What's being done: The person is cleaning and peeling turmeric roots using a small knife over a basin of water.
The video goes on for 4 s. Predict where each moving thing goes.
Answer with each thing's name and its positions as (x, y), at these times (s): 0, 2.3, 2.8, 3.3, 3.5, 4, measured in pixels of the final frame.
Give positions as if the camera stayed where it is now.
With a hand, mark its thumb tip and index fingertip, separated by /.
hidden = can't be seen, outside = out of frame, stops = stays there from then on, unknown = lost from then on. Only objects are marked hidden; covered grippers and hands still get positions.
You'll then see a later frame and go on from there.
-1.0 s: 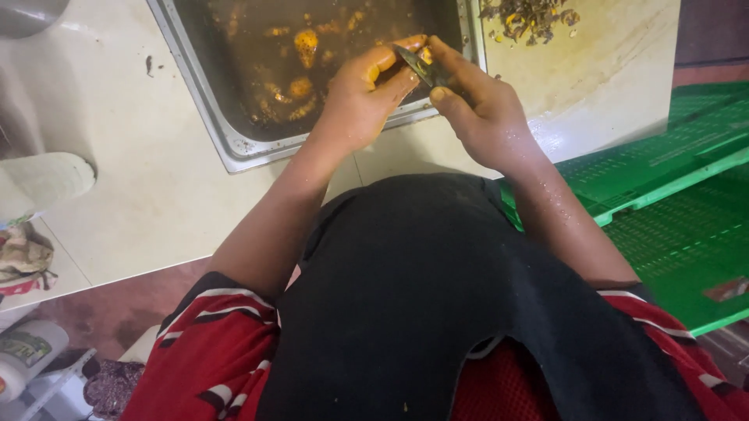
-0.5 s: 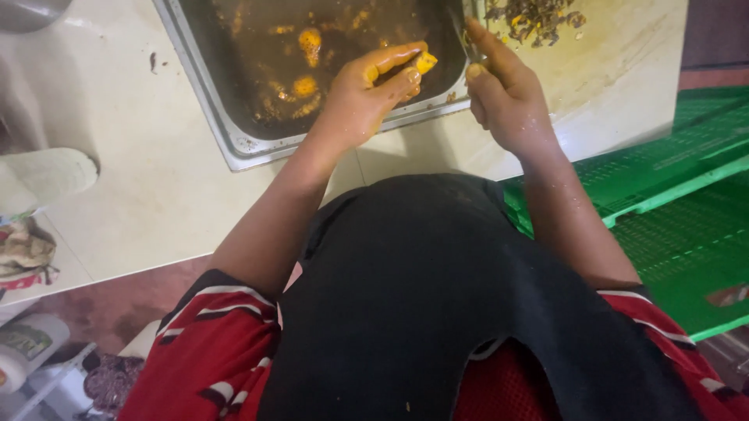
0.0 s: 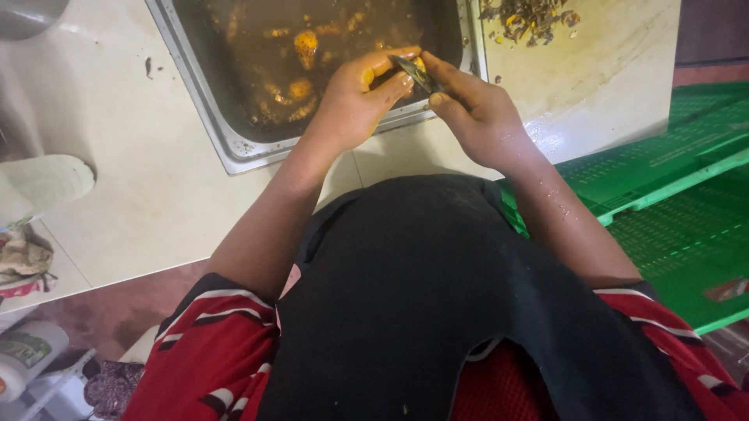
small knife: (423, 78) (523, 54) (524, 37) (521, 42) stops
right hand: (438, 98)/(428, 54) (528, 56)/(523, 56) (530, 27)/(519, 36) (532, 14)/(520, 30) (532, 12)/(511, 39) (532, 8)/(516, 29)

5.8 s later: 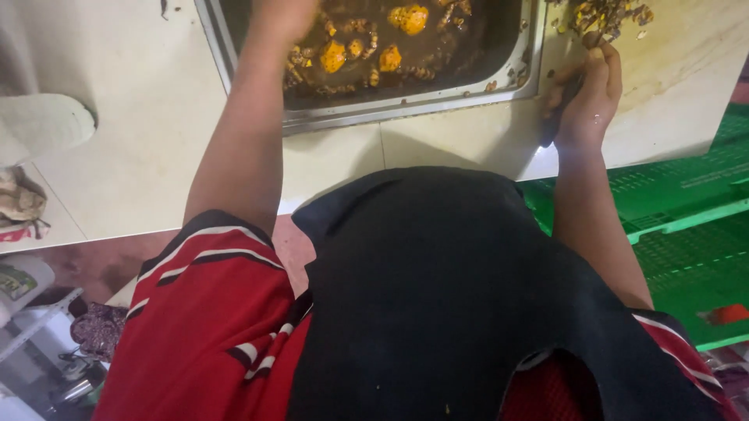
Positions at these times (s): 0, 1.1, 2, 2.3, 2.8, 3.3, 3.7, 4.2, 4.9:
small knife: (573, 84) (470, 65) (508, 69) (596, 32) (472, 71) (482, 70) (483, 72) (600, 34) (476, 77)
long knobby turmeric root: hidden (473, 46) (465, 67) (463, 58) (451, 52) (451, 56) (444, 74) (454, 64) (462, 59)
left hand: (352, 14)/outside (471, 59)/(485, 53) (458, 76)/(465, 77) (463, 69)/(466, 68) (460, 73)/(463, 47) (464, 76)/(466, 45) (463, 86)/(460, 56) (444, 83)/(461, 62) (458, 81)/(468, 46)
right hand: (595, 62)/(579, 42) (482, 93)/(494, 27) (514, 70)/(512, 21) (601, 37)/outside (485, 99)/(494, 37) (491, 104)/(490, 45) (494, 103)/(485, 49) (593, 40)/outside (487, 110)/(489, 49)

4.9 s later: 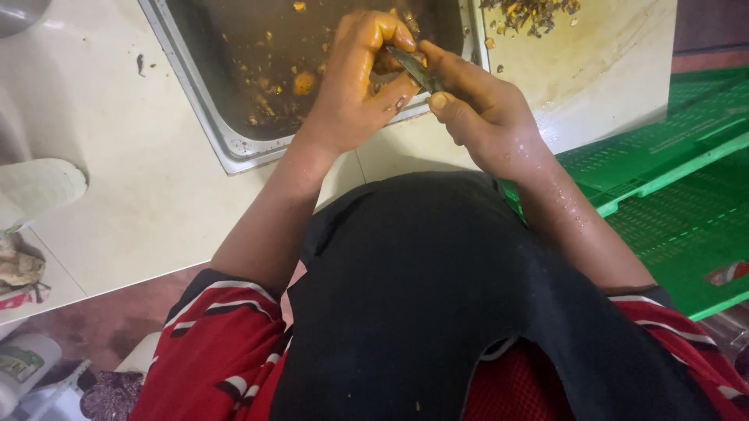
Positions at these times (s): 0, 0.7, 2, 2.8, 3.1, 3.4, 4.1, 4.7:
small knife: (420, 74) (518, 62) (518, 18) (410, 66) (414, 60) (482, 68) (403, 83) (416, 70)
long knobby turmeric root: (404, 61) (396, 68) (391, 54) (401, 50) (403, 62) (396, 56) (400, 34) (407, 40)
left hand: (406, 81)/(406, 48) (389, 72)/(405, 38) (387, 42)/(410, 34) (386, 30)/(412, 21) (392, 42)/(413, 35) (385, 21)/(417, 31) (383, 3)/(419, 17) (385, 17)/(424, 17)
right hand: (435, 100)/(427, 48) (523, 27)/outside (517, 43)/outside (426, 91)/(419, 39) (431, 87)/(422, 41) (485, 51)/outside (419, 106)/(411, 57) (429, 91)/(419, 58)

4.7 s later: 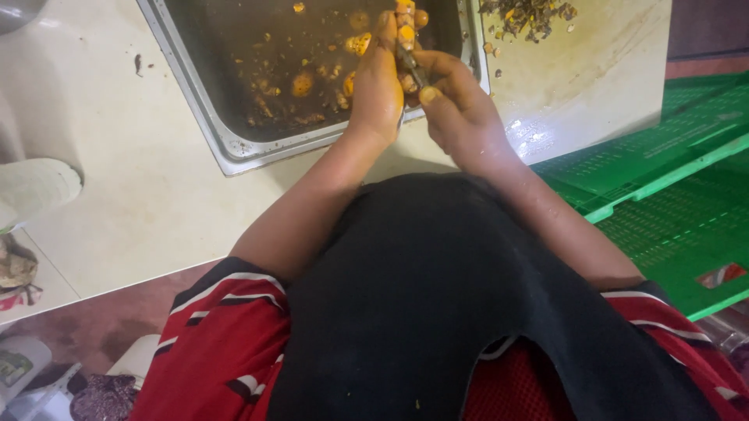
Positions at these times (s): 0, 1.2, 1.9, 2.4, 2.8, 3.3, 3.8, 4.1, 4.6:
small knife: (414, 71) (390, 81) (547, 30) (407, 79) (403, 75) (520, 21) (395, 83) (393, 86) (411, 70)
long knobby turmeric root: (405, 42) (378, 43) (378, 51) (393, 49) (394, 49) (387, 56) (387, 43) (386, 40) (394, 54)
left hand: (383, 18)/(423, 19) (356, 11)/(387, 16) (362, 11)/(401, 22) (374, 8)/(425, 20) (374, 12)/(425, 22) (368, 14)/(416, 23) (360, 10)/(377, 3) (359, 9)/(385, 11) (370, 12)/(413, 22)
right hand: (428, 93)/(417, 60) (408, 104)/(398, 56) (545, 42)/outside (422, 105)/(414, 45) (421, 99)/(412, 50) (518, 41)/outside (413, 109)/(403, 56) (411, 111)/(406, 57) (426, 96)/(412, 50)

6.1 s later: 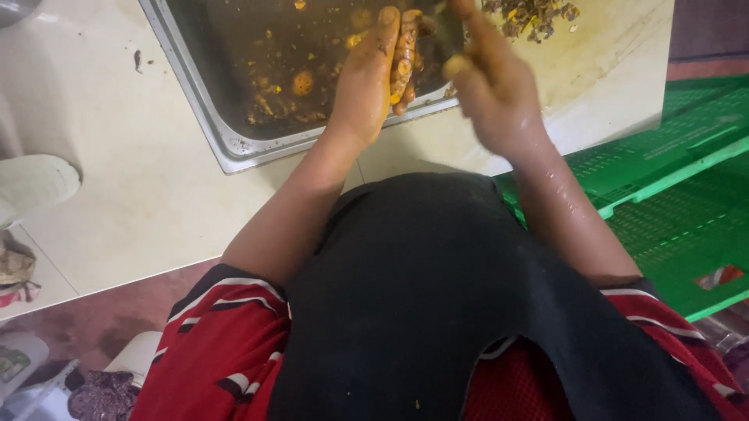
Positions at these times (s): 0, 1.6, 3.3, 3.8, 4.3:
small knife: (449, 35) (415, 53) (542, 59) stops
left hand: (391, 13)/(410, 58) (393, 37)/(422, 22) unknown
right hand: (458, 65)/(464, 1) (429, 85)/(425, 35) (536, 37)/(523, 29) (537, 42)/(529, 31) (542, 42)/(533, 32)

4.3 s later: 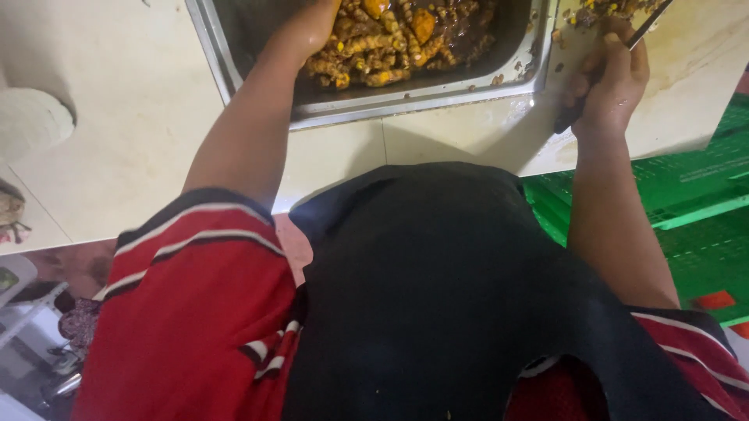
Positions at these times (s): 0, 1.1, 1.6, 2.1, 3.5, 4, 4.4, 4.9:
small knife: (611, 61) (596, 65) (480, 43) (475, 41) (478, 81) (547, 71) (536, 48) (467, 64)
dark brown turmeric root: hidden hidden (430, 35) (455, 55) (454, 72) (458, 69) (458, 49) (460, 42)
right hand: (610, 39)/(603, 24) (602, 44)/(607, 17) (490, 75)/outside (481, 73)/(493, 4) (488, 112)/(501, 54) (550, 53)/(557, 26) (529, 69)/(547, 8) (479, 93)/(491, 36)

